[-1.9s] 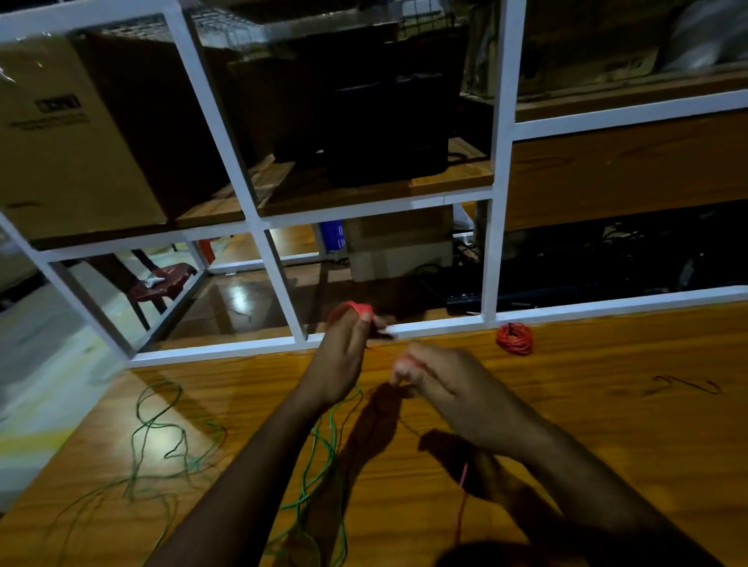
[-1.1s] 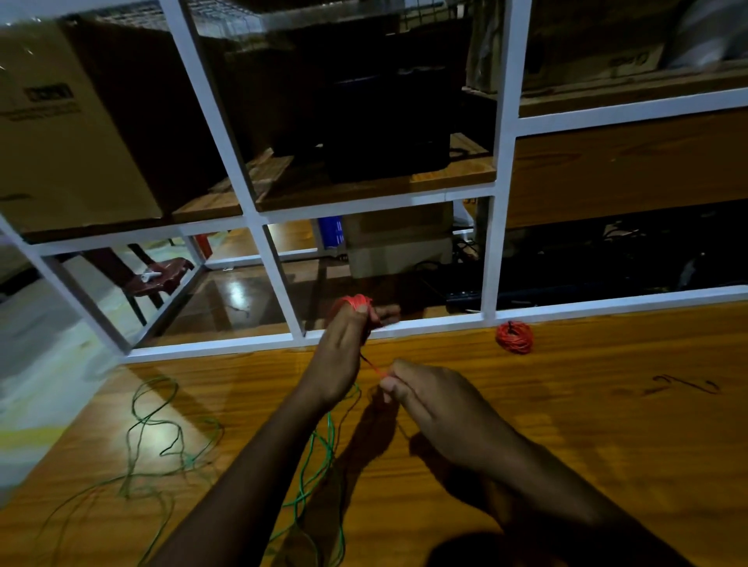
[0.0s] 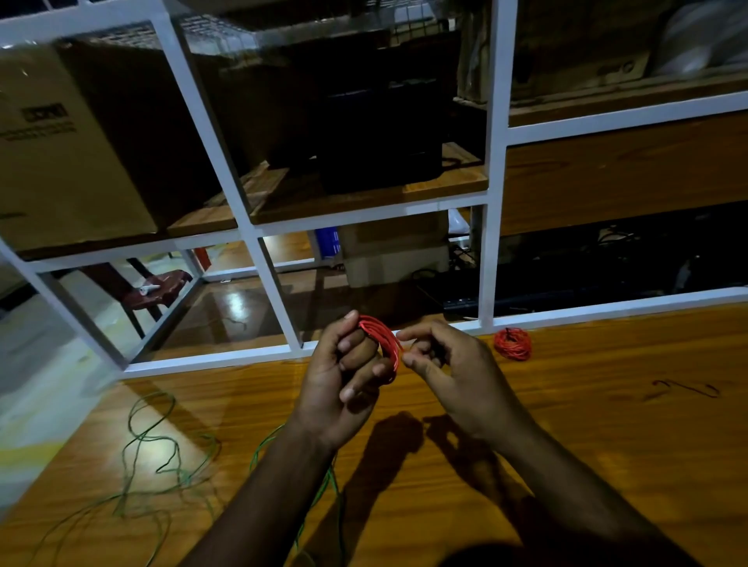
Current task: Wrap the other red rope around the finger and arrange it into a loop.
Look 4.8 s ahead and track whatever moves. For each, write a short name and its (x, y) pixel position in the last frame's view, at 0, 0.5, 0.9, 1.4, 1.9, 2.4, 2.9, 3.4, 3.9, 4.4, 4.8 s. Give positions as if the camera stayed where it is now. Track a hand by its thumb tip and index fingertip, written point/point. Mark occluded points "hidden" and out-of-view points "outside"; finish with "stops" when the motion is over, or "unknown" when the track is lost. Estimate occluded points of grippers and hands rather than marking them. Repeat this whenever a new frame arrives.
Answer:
red rope: (382, 343) (382, 347) (394, 347) (408, 353) (396, 365) (400, 372) (407, 362) (412, 344) (416, 347) (468, 369) (519, 428)
left hand: (355, 314)/(348, 349) (360, 322)/(351, 357) (371, 327)/(357, 366) (389, 334)/(374, 371) (378, 339)/(361, 375) (384, 344)/(367, 378) (391, 339)/(379, 374) (401, 318)/(404, 362) (400, 330)/(413, 362) (455, 346)/(482, 379) (506, 398)/(512, 411)
right hand: (405, 355)/(397, 337) (399, 348)/(388, 334) (401, 364)/(401, 350) (412, 365)/(408, 316) (415, 355)/(400, 310) (413, 359)/(412, 355) (411, 366)/(419, 356) (417, 353)/(424, 344) (425, 355)/(430, 345) (472, 370)/(480, 363) (517, 417)/(527, 409)

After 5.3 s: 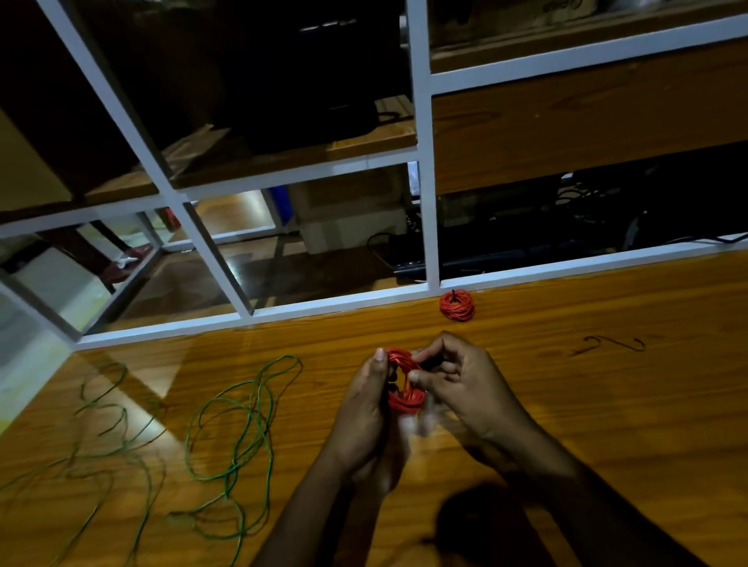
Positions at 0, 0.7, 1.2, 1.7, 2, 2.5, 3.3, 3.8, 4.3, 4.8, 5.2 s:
red rope: (404, 381) (316, 381) (315, 376) (323, 371) (342, 375) (340, 370) (379, 362) (447, 360) (458, 379) (487, 357) (517, 371)
left hand: (384, 353)/(410, 359) (305, 362)/(317, 374) (299, 355)/(320, 360) (320, 353)/(337, 350) (334, 355)/(347, 358) (334, 353)/(350, 363) (379, 351)/(387, 351) (441, 340)/(452, 343) (471, 379)/(446, 369) (474, 336)/(487, 354) (516, 341)/(516, 358)
right hand: (410, 374)/(416, 362) (331, 359)/(334, 355) (326, 350)/(328, 349) (306, 387)/(325, 363) (351, 372)/(352, 351) (348, 383)/(356, 375) (394, 360)/(395, 368) (460, 350)/(443, 322) (455, 365)/(443, 350) (491, 341)/(490, 334) (517, 345)/(516, 341)

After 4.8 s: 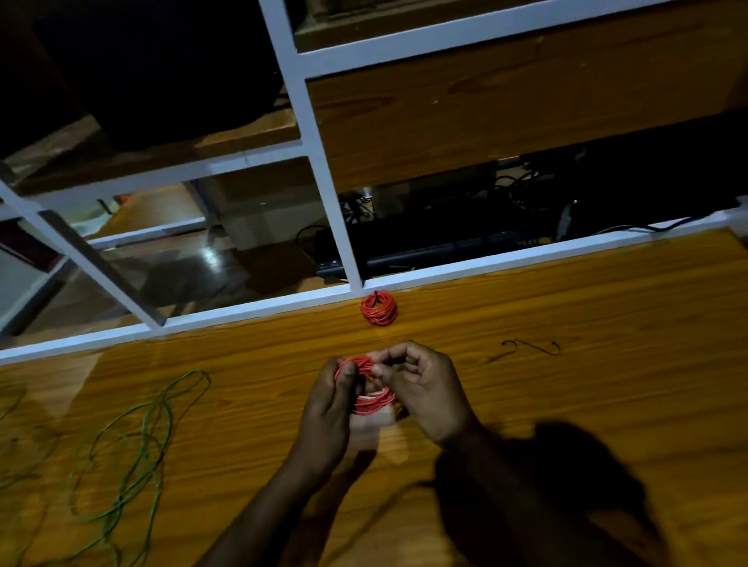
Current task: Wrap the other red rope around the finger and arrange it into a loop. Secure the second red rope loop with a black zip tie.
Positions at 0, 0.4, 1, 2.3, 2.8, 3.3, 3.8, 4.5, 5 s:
red rope: (367, 386) (396, 402) (438, 409) (401, 405) (395, 399) (346, 391) (295, 399) (277, 394) (283, 393)
black zip tie: (507, 350) (507, 350) (507, 350) (507, 350) (468, 386) (357, 394) (295, 406) (271, 373) (281, 372)
left hand: (352, 365)/(368, 382) (393, 371)/(400, 385) (440, 380)/(434, 394) (393, 382)/(405, 398) (393, 396)/(396, 397) (333, 381)/(348, 380) (280, 393)/(292, 395) (267, 395)/(287, 399) (269, 393)/(299, 388)
right hand: (374, 367)/(374, 359) (402, 371)/(399, 367) (432, 382)/(429, 377) (502, 350)/(488, 344) (488, 373)/(483, 383) (371, 403)/(370, 401) (305, 405)/(303, 406) (287, 396)/(291, 374) (298, 397)/(293, 385)

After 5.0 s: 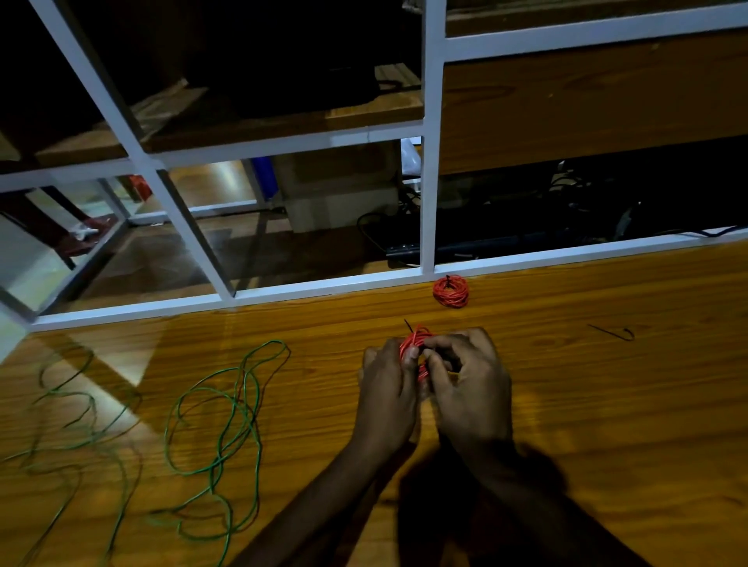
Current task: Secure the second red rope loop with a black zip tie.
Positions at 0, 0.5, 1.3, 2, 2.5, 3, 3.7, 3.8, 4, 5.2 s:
red rope: (415, 350) (411, 352) (415, 368) (411, 376) (420, 381) (423, 367) (414, 358) (412, 359) (413, 361) (418, 365)
black zip tie: (411, 331) (402, 332) (413, 336) (415, 348) (416, 346) (423, 340) stops
left hand: (412, 347)/(422, 349) (410, 350)/(417, 346) (418, 353)/(418, 355) (421, 355)/(421, 353) (416, 347)/(421, 348) (417, 341)/(423, 338) (413, 331)/(417, 331) (412, 330)/(417, 329) (410, 330)/(417, 330) (414, 333)/(416, 336)
right hand: (431, 354)/(425, 342) (422, 357)/(413, 348) (422, 346)/(415, 338) (423, 346)/(424, 336) (425, 343)/(423, 335) (434, 338)/(436, 325) (432, 339)/(437, 324) (431, 342)/(437, 325) (429, 340)/(446, 315) (437, 340)/(439, 327)

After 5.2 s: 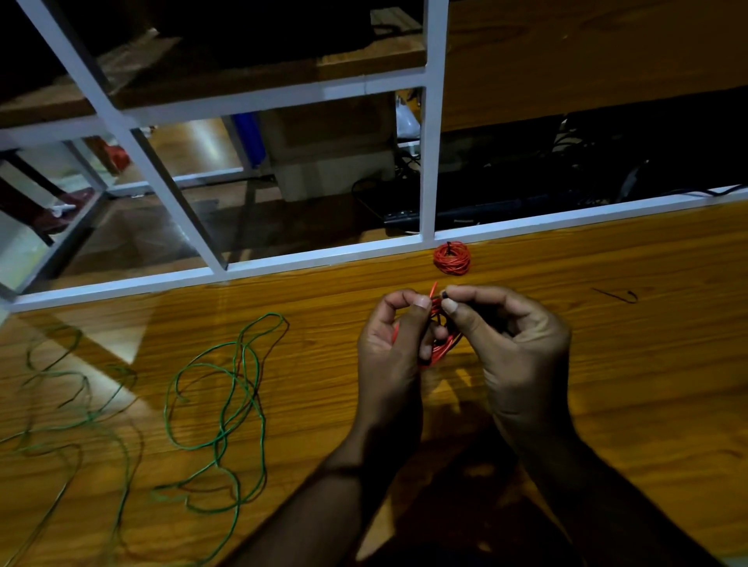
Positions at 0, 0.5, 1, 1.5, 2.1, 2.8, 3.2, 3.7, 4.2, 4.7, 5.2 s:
black zip tie: (441, 299) (440, 303) (440, 304) (441, 310) (442, 312) (445, 312) (444, 311) (445, 310) (446, 310) (449, 313) (454, 309)
left hand: (425, 299)/(426, 303) (429, 303)/(427, 304) (431, 302)/(429, 306) (431, 310)/(431, 310) (430, 314)/(434, 317) (432, 312)/(435, 314) (429, 310)/(435, 314) (432, 313)/(436, 316) stops
right hand: (449, 305)/(452, 292) (449, 305)/(467, 285) (449, 307)/(467, 289) (448, 311)/(468, 290) (448, 316)/(469, 293) (454, 314)/(473, 293) (454, 313)/(473, 291) (450, 313)/(473, 294) (453, 315)/(473, 297) (456, 319)/(459, 305) (465, 316)/(467, 301)

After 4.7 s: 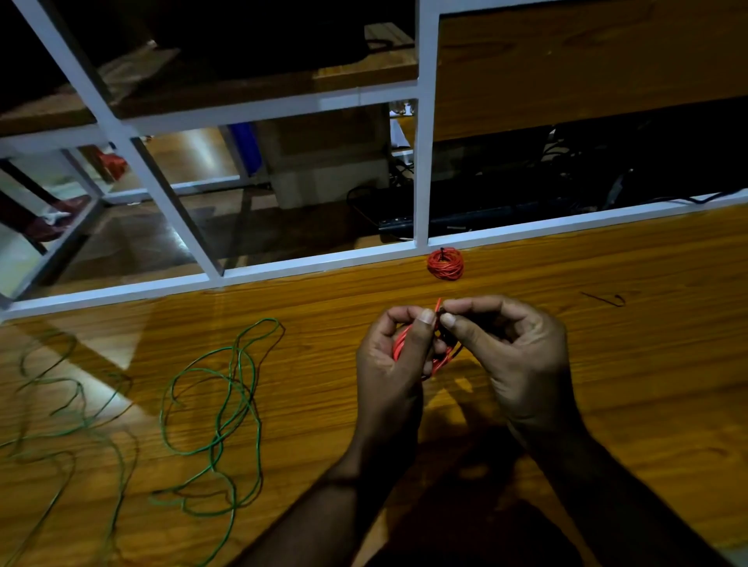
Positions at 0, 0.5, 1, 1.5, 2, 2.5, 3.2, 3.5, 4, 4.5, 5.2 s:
right hand: (447, 319)/(450, 306) (456, 316)/(458, 302) (455, 314)/(461, 298) (458, 314)/(463, 297) (455, 311)/(462, 295) (453, 315)/(460, 298) (459, 315)/(464, 297) (459, 316)/(463, 298) (460, 316)/(459, 299) (456, 317)/(460, 303) (462, 318)/(461, 303)

